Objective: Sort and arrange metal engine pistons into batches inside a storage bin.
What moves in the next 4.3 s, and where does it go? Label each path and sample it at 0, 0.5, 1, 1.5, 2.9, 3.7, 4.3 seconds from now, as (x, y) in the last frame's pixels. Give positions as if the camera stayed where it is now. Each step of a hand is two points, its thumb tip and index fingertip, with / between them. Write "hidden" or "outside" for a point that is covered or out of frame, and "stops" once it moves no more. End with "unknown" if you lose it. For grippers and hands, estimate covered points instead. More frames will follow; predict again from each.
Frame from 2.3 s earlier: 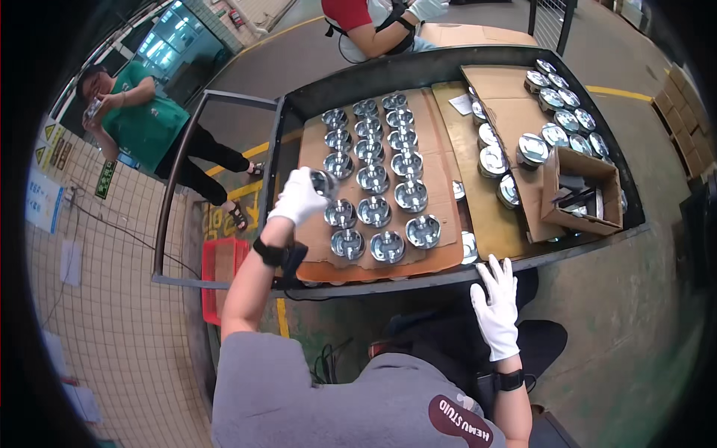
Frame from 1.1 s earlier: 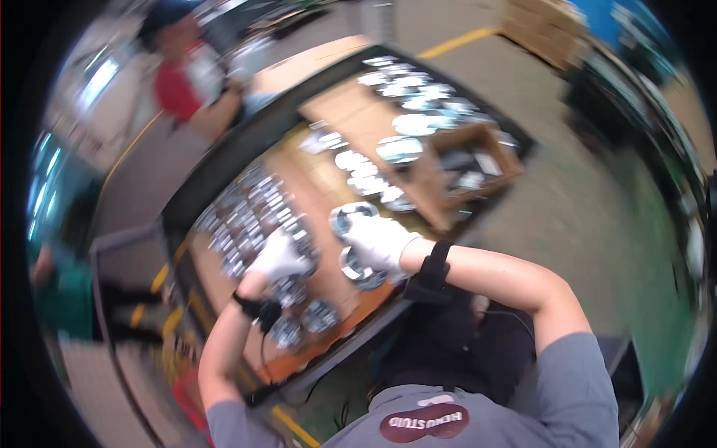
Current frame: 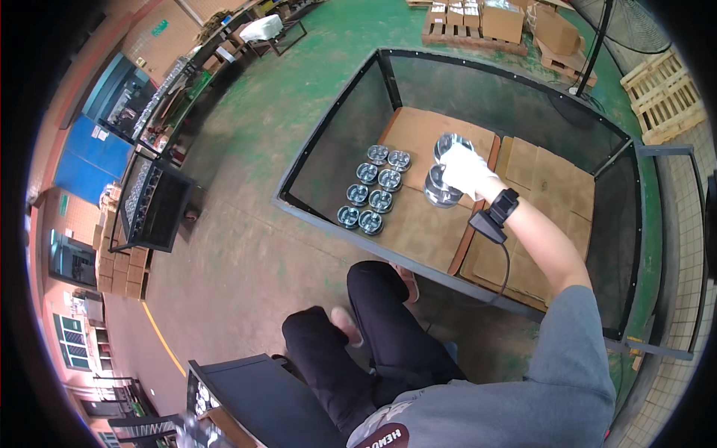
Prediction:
silver metal piston: (348, 216) hidden hidden hidden (314, 169) (321, 190) (318, 186)
silver metal piston: (443, 187) (401, 241) (399, 234) stops
silver metal piston: (453, 149) (409, 212) (405, 204) (397, 196) (383, 197) stops
silver metal piston: hidden (356, 176) (419, 187) (425, 193) stops
silver metal piston: (199, 432) (333, 135) (417, 159) (431, 169) stops
left hand: (221, 447)/(191, 417) (350, 176)/(347, 158) (412, 189)/(417, 176) (408, 181)/(406, 177) (296, 181)/(295, 168) unknown
right hand: (448, 170)/(444, 167) (405, 230)/(408, 223) (404, 234)/(410, 231) (406, 210)/(410, 210) (364, 188)/(361, 193) (349, 224)/(356, 223) (365, 192)/(371, 193)

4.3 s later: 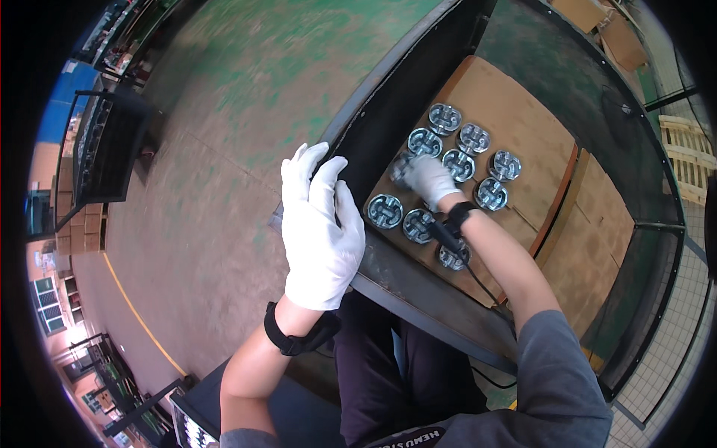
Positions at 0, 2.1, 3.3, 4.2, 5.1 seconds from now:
silver metal piston: (425, 142) (434, 137) (447, 130) (424, 146) (424, 146)
silver metal piston: (445, 118) (445, 118) hidden (442, 116) (460, 106)
right hand: (409, 168)/(416, 171) (450, 134)/(447, 143) (465, 128)/(457, 137) (438, 121)/(449, 118) (474, 110)/(464, 107)

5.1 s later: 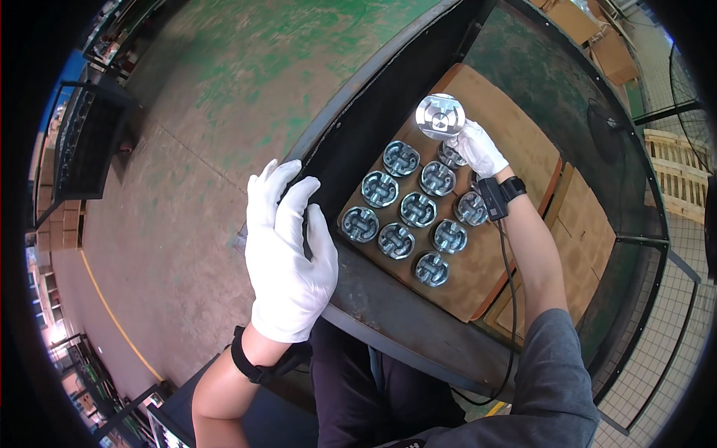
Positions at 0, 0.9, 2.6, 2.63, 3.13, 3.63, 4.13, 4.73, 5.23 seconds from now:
silver metal piston: (440, 116) (427, 121) (423, 131) stops
silver metal piston: (395, 241) (395, 241) (431, 243) (432, 243) (434, 236) (397, 254) (398, 245) stops
silver metal piston: (418, 209) (418, 209) (418, 209) (418, 209) (418, 209) (418, 209) (417, 211) (425, 210) (463, 222)
right hand: (455, 121)/(444, 118) (418, 133)/(430, 130) (444, 223)/(429, 230) (445, 223)/(430, 230) (448, 224)/(435, 226) (396, 264)/(403, 258) (408, 214)/(417, 211) (442, 200)/(438, 205) (478, 209)/(469, 210)

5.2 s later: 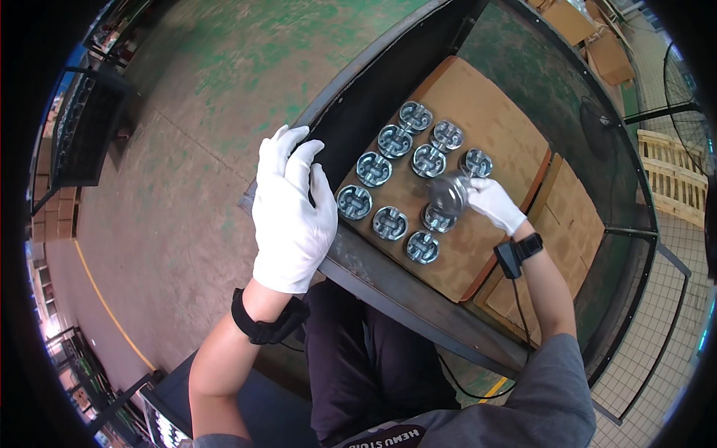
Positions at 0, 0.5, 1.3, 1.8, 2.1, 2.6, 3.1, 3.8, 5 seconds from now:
silver metal piston: (448, 195) (495, 255) hidden hidden (499, 253) (499, 253) (499, 253) (504, 259) outside
silver metal piston: (429, 160) (429, 160) (406, 180) (407, 186) (407, 186) (407, 186) (407, 186) (407, 186) hidden
silver metal piston: (447, 136) (447, 136) (429, 150) (425, 159) (425, 159) (425, 159) (425, 159) (425, 159) hidden
silver metal piston: (457, 190) (457, 190) (457, 190) (456, 190) (455, 190) (449, 133) (450, 136) (450, 136) hidden
silver metal piston: (476, 164) (476, 164) (476, 164) (476, 164) (473, 163) (468, 111) (463, 116) (463, 116) hidden
left hand: (311, 169)/(317, 145) (308, 170)/(313, 145) (307, 170)/(312, 146) (304, 172)/(310, 146) (305, 172)/(310, 146) (302, 175)/(312, 147) (308, 165)/(315, 143) (317, 162)/(323, 142) outside
right hand: (463, 190)/(456, 190) (491, 257)/(498, 254) (418, 172)/(420, 166) (433, 169)/(434, 167) (461, 186)/(457, 179) (454, 122)/(452, 115) (490, 165)/(489, 158) (491, 257)/(497, 252) outside

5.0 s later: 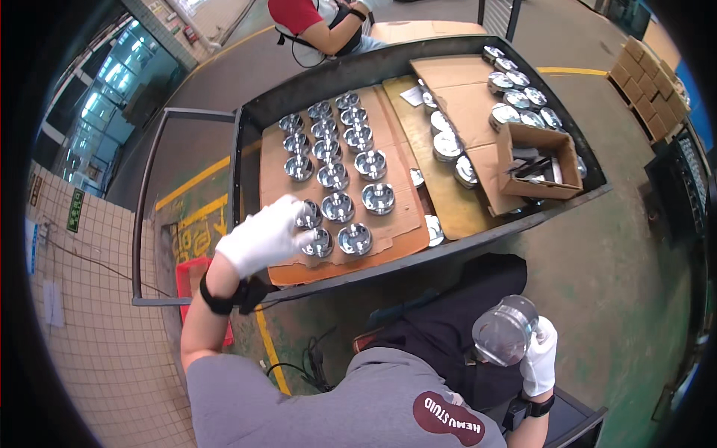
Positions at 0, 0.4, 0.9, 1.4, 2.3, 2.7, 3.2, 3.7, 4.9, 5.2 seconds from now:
silver metal piston: (505, 332) (519, 269) (551, 295) (536, 294) (483, 246) (401, 144) (385, 94) hidden hidden hidden
silver metal piston: (378, 197) (375, 202) (383, 231) (390, 231) (390, 231) (390, 231) (390, 231) (392, 235) (386, 221) (396, 191)
silver metal piston: (371, 164) (366, 165) (378, 193) (386, 196) (386, 196) (386, 196) (386, 196) (385, 198) (373, 187) (414, 152)
silver metal piston: hidden hidden hidden hidden hidden hidden hidden hidden (333, 125) (373, 151)
silver metal piston: (358, 137) (358, 137) (358, 137) (358, 137) (358, 137) (358, 137) (358, 137) (358, 137) (340, 149) (373, 177)
left hand: (314, 240)/(307, 217) (372, 188)/(376, 172) (380, 217)/(383, 202) (491, 289)/(515, 270) (459, 228)/(461, 229) (385, 138)/(392, 138) (366, 102)/(378, 103) (389, 230)/(398, 220) (354, 137)/(354, 137) (360, 134)/(362, 136)
right hand: (521, 332)/(516, 326) (533, 279)/(515, 260) (560, 307)/(542, 285) (542, 296)/(530, 287) (509, 269)/(495, 255) (518, 301)/(507, 294) (517, 305)/(509, 297) (504, 299)/(496, 292) (384, 201)/(385, 197) (406, 173)/(409, 162)

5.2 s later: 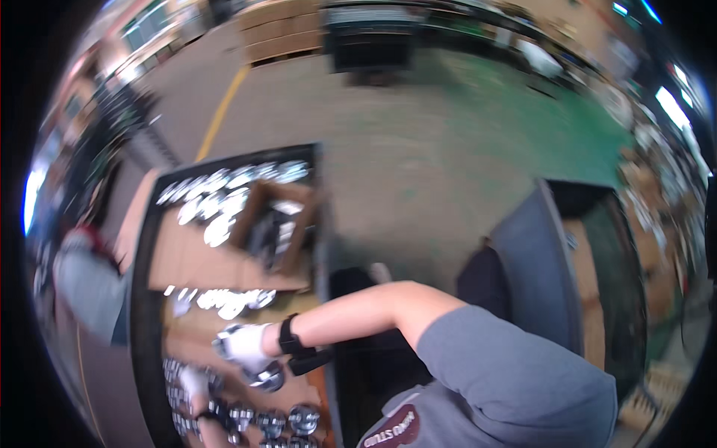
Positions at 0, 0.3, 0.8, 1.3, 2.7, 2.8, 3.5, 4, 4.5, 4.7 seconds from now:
silver metal piston: (266, 375) (455, 304) (613, 285) (557, 278) (566, 264) stops
silver metal piston: (233, 342) (436, 190) (629, 280) (570, 275) (567, 271) (567, 271) (567, 271) (567, 271) hidden hidden
silver metal piston: (223, 364) (293, 338) (534, 200) (588, 189) (572, 223) (570, 223) (575, 229) (570, 232) stops
silver metal piston: (249, 377) (317, 362) (539, 254) (589, 213) (571, 277) (571, 275) (587, 253) stops
left hand: (204, 357)/(207, 356) (206, 352)/(206, 336) (524, 234)/(527, 225) (581, 207)/(586, 204) (572, 237)/(566, 233) (570, 237)/(565, 233) (571, 240)/(570, 239) (570, 248)/(570, 249) (563, 256)/(563, 256) (563, 256)/(564, 256)
right hand: (251, 357)/(241, 349) (449, 269)/(434, 259) (619, 284)/(616, 284) (565, 274)/(566, 276) (570, 281)/(570, 283) (571, 280)/(570, 282) (607, 241)/(597, 248) (576, 235)/(574, 240) stops

